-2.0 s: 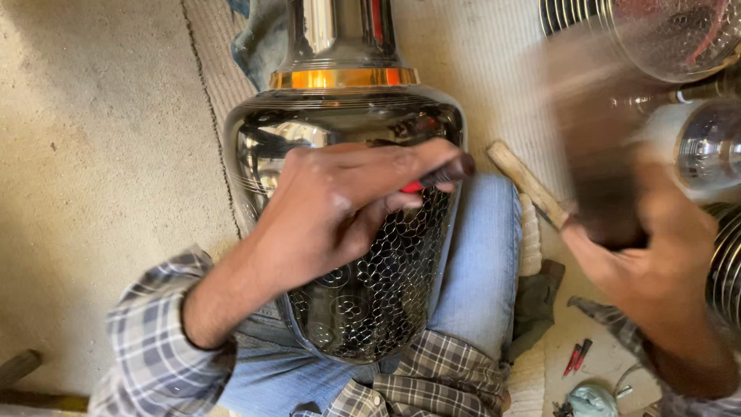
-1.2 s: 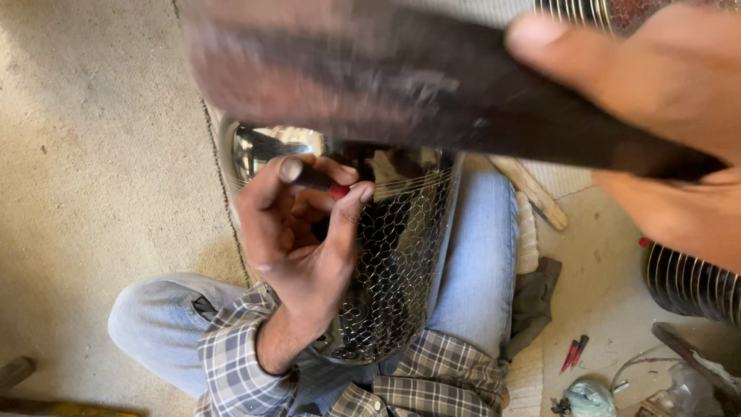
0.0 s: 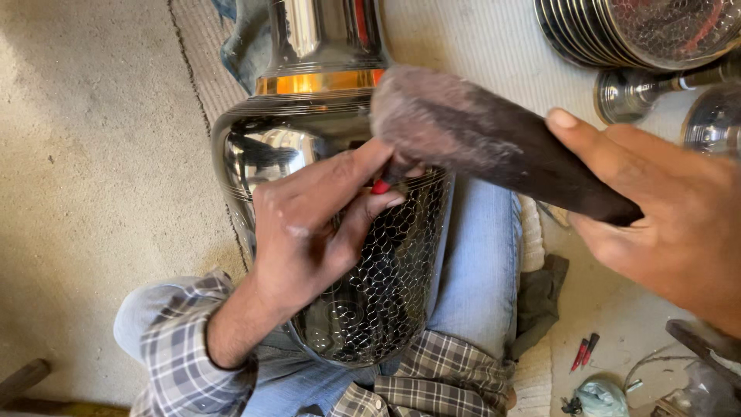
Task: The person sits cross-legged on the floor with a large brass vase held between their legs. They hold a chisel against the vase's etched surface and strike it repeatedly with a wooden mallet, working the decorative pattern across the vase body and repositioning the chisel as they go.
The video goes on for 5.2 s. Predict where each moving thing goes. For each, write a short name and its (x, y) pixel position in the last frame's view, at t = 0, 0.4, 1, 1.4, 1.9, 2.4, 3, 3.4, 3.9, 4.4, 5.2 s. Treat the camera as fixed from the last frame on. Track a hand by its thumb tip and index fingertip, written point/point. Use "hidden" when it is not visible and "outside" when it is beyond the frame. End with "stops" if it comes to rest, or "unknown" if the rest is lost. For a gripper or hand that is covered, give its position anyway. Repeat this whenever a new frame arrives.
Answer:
small dark chisel with red band: (391, 175) (456, 207) (452, 169) (458, 206) (423, 168) (346, 171) (321, 182) (398, 153) (434, 156) (446, 172) (304, 170)
dark wooden mallet: (504, 145) (646, 233) (581, 201) (651, 242) (535, 159) (471, 113) (709, 73) (537, 96) (540, 150) (608, 154) (580, 70)
left hand: (387, 181)/(392, 142) (412, 217)/(484, 186) (406, 181)/(481, 150) (404, 209)/(494, 185) (384, 182)/(432, 137) (361, 178)/(341, 133) (356, 190)/(308, 168) (402, 179)/(394, 127) (417, 192)/(442, 132) (402, 185)/(463, 141) (345, 182)/(289, 154)
right hand: (592, 207)/(588, 121) (561, 244)/(679, 199) (534, 248)/(581, 209) (564, 241)/(659, 214) (572, 212)/(614, 135) (600, 145)/(521, 55) (621, 119)/(616, 79) (597, 183)/(597, 67) (545, 219)/(598, 135) (554, 226)/(630, 151) (591, 144)/(600, 94)

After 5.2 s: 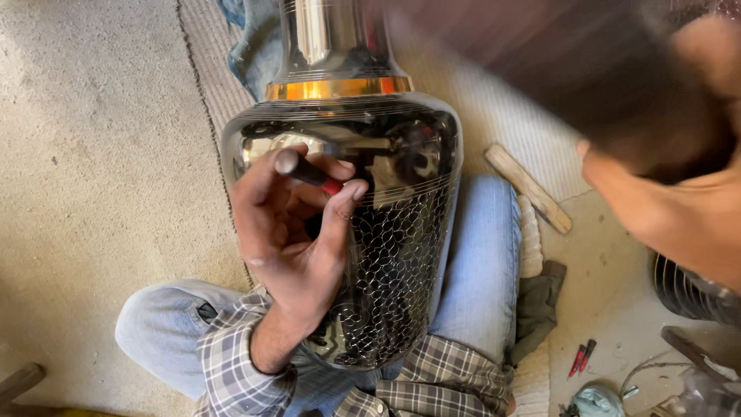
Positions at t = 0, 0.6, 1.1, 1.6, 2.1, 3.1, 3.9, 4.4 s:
small dark chisel with red band: (310, 174) (398, 167) (416, 162) (436, 185) (367, 170) (275, 149) (460, 165) (469, 185)
dark wooden mallet: (579, 81) (508, 133) (532, 143) (584, 170) (611, 101) (650, 186) (667, 254) (693, 305)
left hand: (349, 187)/(296, 158) (398, 187)/(401, 130) (403, 193)/(426, 138) (397, 203)/(445, 164) (375, 194)/(364, 142) (309, 165)/(270, 119) (439, 194)/(489, 141) (445, 209)/(507, 160)
right hand: (589, 152)/(598, 104) (583, 186)/(595, 87) (566, 214)/(596, 130) (578, 214)/(650, 157) (596, 188)/(652, 114) (541, 237)/(566, 219) (530, 279)/(580, 250) (626, 284)/outside

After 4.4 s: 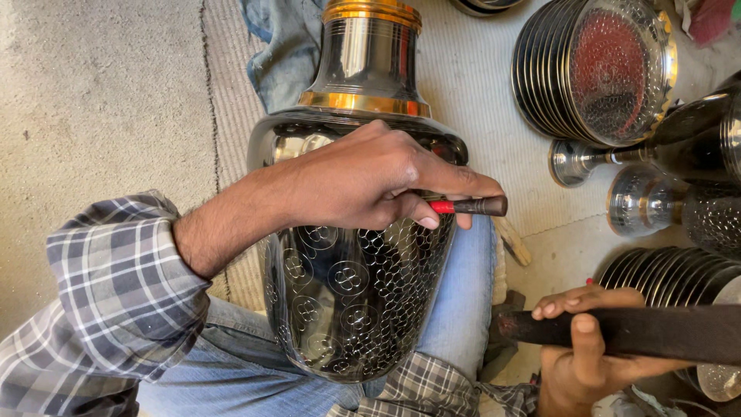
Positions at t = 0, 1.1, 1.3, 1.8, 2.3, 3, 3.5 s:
small dark chisel with red band: (467, 206) (472, 238) (472, 246) (465, 232) (446, 179) (368, 181) (357, 159)
dark wooden mallet: (631, 331) (542, 263) (550, 272) (554, 258) (619, 151) (490, 133) (490, 113)
left hand: (442, 227)/(502, 187) (437, 253)/(508, 228) (431, 260)/(502, 243) (429, 242)/(501, 221) (401, 195)/(449, 152) (382, 192)/(361, 140) (385, 186)/(352, 130)
right hand: (580, 310)/(709, 326) (506, 287)/(575, 269) (502, 287)/(576, 277) (517, 277)/(590, 246) (553, 239)/(619, 161) (580, 178)/(549, 99) (582, 164)/(553, 68)

